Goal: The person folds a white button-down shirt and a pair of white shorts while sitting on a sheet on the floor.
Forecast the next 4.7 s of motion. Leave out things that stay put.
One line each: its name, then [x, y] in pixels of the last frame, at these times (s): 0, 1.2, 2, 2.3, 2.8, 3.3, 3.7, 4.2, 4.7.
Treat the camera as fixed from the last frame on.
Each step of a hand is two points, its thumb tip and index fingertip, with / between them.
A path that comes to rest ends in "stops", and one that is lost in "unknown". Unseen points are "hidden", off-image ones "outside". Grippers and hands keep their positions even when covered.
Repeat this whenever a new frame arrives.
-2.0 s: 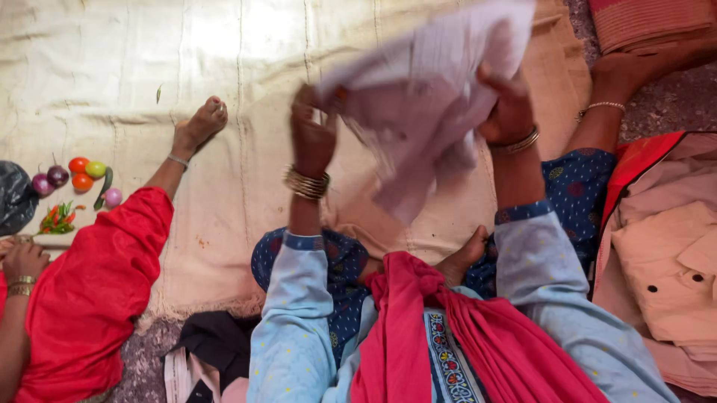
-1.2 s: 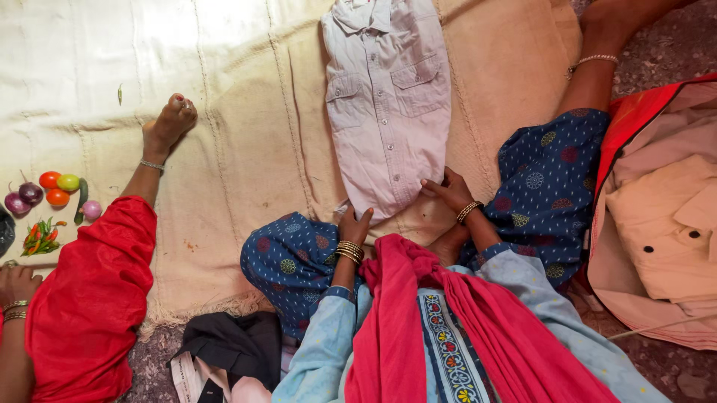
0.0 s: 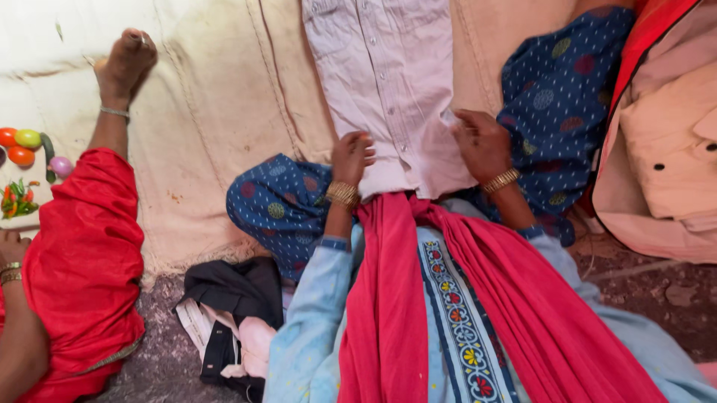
white button-down shirt: [390, 67] [377, 23] [383, 16] [380, 10] [380, 22] [385, 47] [385, 58] [384, 56] [382, 52]
left hand: [365, 139]/[364, 135] [398, 137]/[396, 139] [398, 136]/[397, 138] [398, 137]/[399, 138] [390, 125]/[387, 123] [386, 124]/[383, 118] [385, 120]/[382, 119] [386, 123]/[385, 120] [388, 126]/[387, 126]
right hand: [452, 129]/[457, 116] [403, 140]/[403, 139] [401, 138]/[406, 135] [400, 134]/[401, 133] [399, 149]/[401, 144] [407, 118]/[404, 113] [397, 119]/[395, 115] [395, 121]/[392, 118] [395, 124]/[393, 121]

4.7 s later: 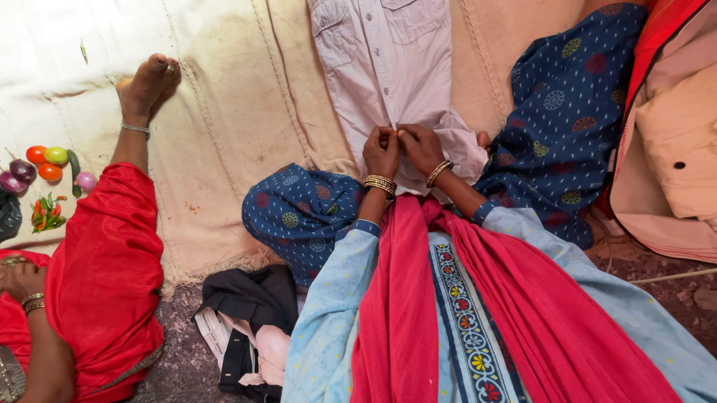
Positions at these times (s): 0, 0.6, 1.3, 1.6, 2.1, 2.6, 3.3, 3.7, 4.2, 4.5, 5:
white button-down shirt: [388, 62] [396, 66] [389, 85] [393, 89] [395, 81] [391, 76] [386, 80] [388, 81] [391, 91] [390, 92] [391, 104]
left hand: [396, 133]/[394, 133] [405, 120]/[399, 122] [397, 144]/[397, 144] [397, 151]/[395, 154] [378, 113]/[374, 113] [394, 117]/[383, 121] [388, 110]/[385, 111] [387, 115]/[384, 113] [391, 128]/[389, 125] [392, 138]/[390, 136] [382, 137]/[378, 136]
right hand: [402, 131]/[400, 128] [419, 155]/[420, 147] [401, 147]/[405, 144] [403, 153]/[409, 153] [413, 137]/[411, 126] [397, 114]/[396, 110] [393, 110]/[394, 111] [394, 107]/[392, 108] [397, 123]/[396, 123] [400, 136]/[406, 136] [398, 144]/[396, 137]

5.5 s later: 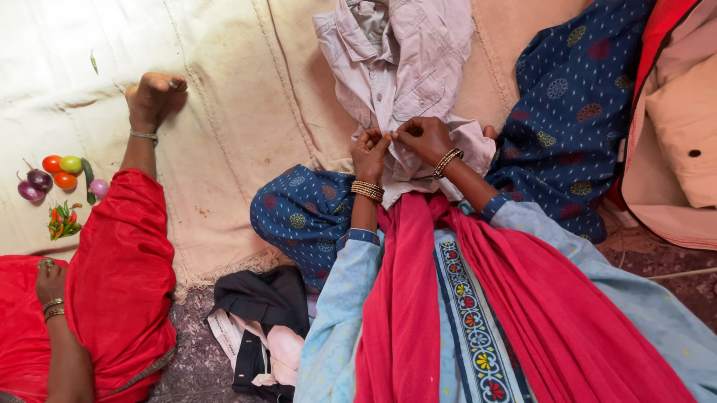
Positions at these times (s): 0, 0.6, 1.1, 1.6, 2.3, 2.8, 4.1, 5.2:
white button-down shirt: [399, 103] [400, 106] [401, 109] [400, 115] [406, 97] [402, 85] [372, 27] [404, 88]
left hand: [390, 138]/[383, 133] [388, 139]/[383, 135] [388, 146]/[383, 144] [393, 152]/[391, 151] [381, 114]/[375, 115] [382, 118]/[378, 115] [150, 58]/[165, 55] [387, 214]/[394, 190]
right hand: [396, 135]/[397, 134] [392, 138]/[397, 134] [394, 141]/[397, 139] [400, 146]/[396, 149] [400, 138]/[401, 128] [393, 114]/[394, 109] outside [495, 125]/[493, 111]

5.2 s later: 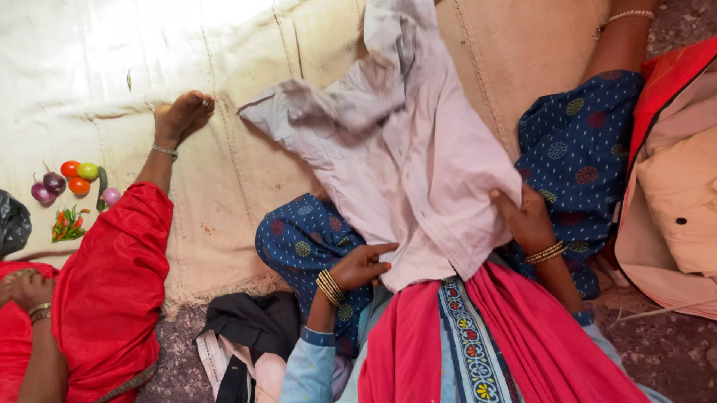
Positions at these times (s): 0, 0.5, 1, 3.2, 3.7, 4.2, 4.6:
white button-down shirt: [414, 151] [407, 136] [396, 136] [395, 159] [387, 152] [386, 156] [390, 159]
left hand: [387, 263]/[395, 241] [367, 134]/[356, 125] [334, 129]/[305, 113] unknown
right hand: [493, 194]/[492, 181] [468, 181]/[477, 171] [474, 188]/[480, 182] [407, 176]/[409, 172] [398, 158]/[405, 151] [396, 145]/[402, 147] [396, 156]/[402, 153]

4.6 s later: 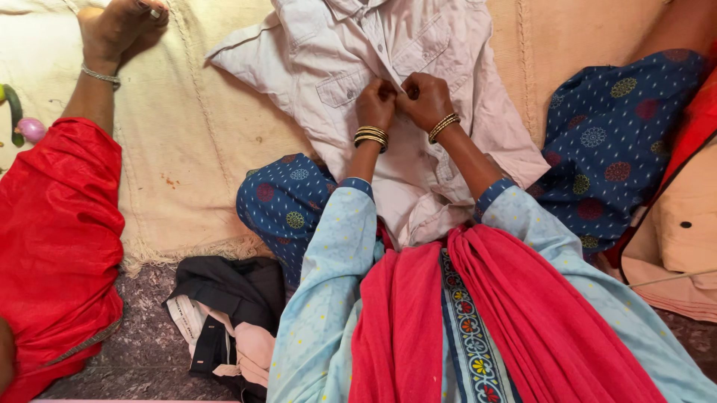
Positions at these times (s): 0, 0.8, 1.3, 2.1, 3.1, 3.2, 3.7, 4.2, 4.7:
white button-down shirt: [398, 101] [405, 85] [402, 99] [393, 122] [392, 116] [395, 110] [399, 68] [392, 84] [405, 116]
left hand: outside outside outside outside/[178, 1] outside outside [171, 9]/outside [413, 190]/[413, 166] [420, 233]/[429, 220]
right hand: [401, 94]/[408, 91] [412, 98]/[416, 99] [395, 120]/[401, 116] [391, 146]/[390, 142] [468, 94]/[507, 68] [460, 90]/[504, 59] [491, 44]/[510, 20] [451, 179]/[459, 130] [483, 219]/[485, 193]

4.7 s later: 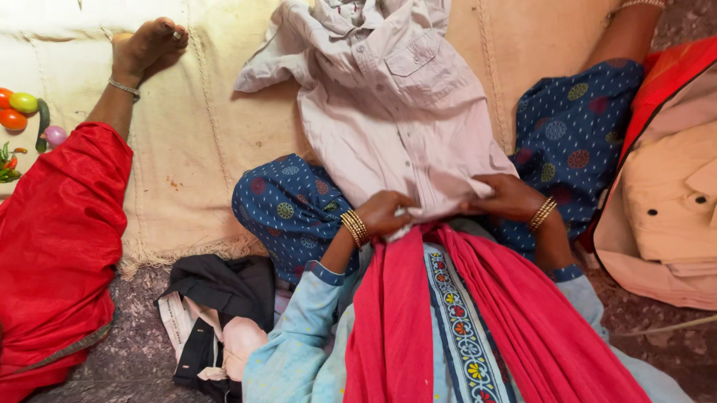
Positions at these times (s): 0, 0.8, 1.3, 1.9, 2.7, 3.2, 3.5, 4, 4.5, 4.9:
white button-down shirt: [394, 112] [389, 109] [395, 104] [395, 97] [389, 105] [391, 103] [392, 104] [390, 107] [391, 111] [385, 121]
left hand: [410, 218]/[418, 209] [384, 145]/[382, 144] [393, 106]/[389, 97] [391, 111]/[390, 108] [385, 127]/[386, 119] [386, 130]/[386, 125] [387, 126]/[384, 120] [388, 125]/[384, 122] [387, 119]/[380, 109] [376, 146]/[373, 142]
right hand: [469, 205]/[470, 184] [400, 105]/[405, 102] [406, 106]/[408, 107] [403, 115]/[405, 113] [403, 121]/[394, 121] [393, 133]/[394, 131] [397, 131]/[396, 127] [402, 127]/[399, 124] [408, 122]/[404, 123] [389, 170]/[398, 142]

